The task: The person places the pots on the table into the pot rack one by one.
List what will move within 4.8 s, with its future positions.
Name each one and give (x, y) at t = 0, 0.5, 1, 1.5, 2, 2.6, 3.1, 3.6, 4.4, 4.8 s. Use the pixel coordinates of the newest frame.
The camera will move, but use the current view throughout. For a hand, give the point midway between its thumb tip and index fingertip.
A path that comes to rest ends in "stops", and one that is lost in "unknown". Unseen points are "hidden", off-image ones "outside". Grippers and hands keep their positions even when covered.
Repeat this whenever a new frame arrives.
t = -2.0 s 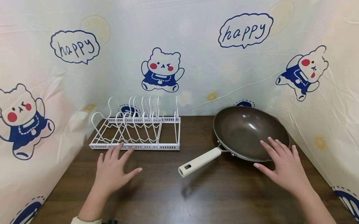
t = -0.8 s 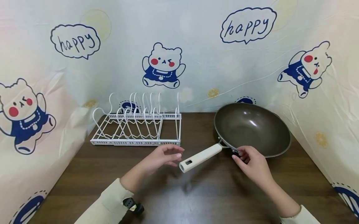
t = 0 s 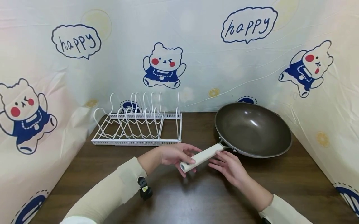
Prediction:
white wok with dark interior and cream handle: (250, 131) (250, 131) (247, 130) (252, 126) (256, 123) (256, 117) (250, 114) (248, 112) (235, 111) (231, 107)
left hand: (194, 158) (191, 167) (191, 176) (191, 178) (197, 178) (197, 174) (196, 179) (194, 176) (198, 182) (197, 182)
right hand: (211, 152) (208, 151) (207, 155) (206, 155) (210, 155) (211, 153) (208, 156) (206, 155) (204, 160) (202, 159)

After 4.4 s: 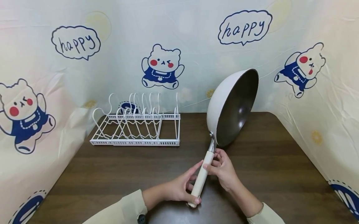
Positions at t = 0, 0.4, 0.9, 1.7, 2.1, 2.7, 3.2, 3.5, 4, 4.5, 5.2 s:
white wok with dark interior and cream handle: (232, 110) (228, 106) (232, 109) (228, 99) (224, 96) (220, 88) (207, 78) (196, 73) (174, 82) (164, 89) (168, 99)
left hand: (196, 181) (195, 180) (195, 182) (195, 177) (194, 174) (189, 171) (177, 166) (169, 162) (162, 166) (169, 171) (175, 175)
right hand: (202, 159) (200, 157) (197, 159) (197, 154) (195, 152) (188, 146) (176, 140) (168, 139) (161, 143) (163, 148) (169, 155)

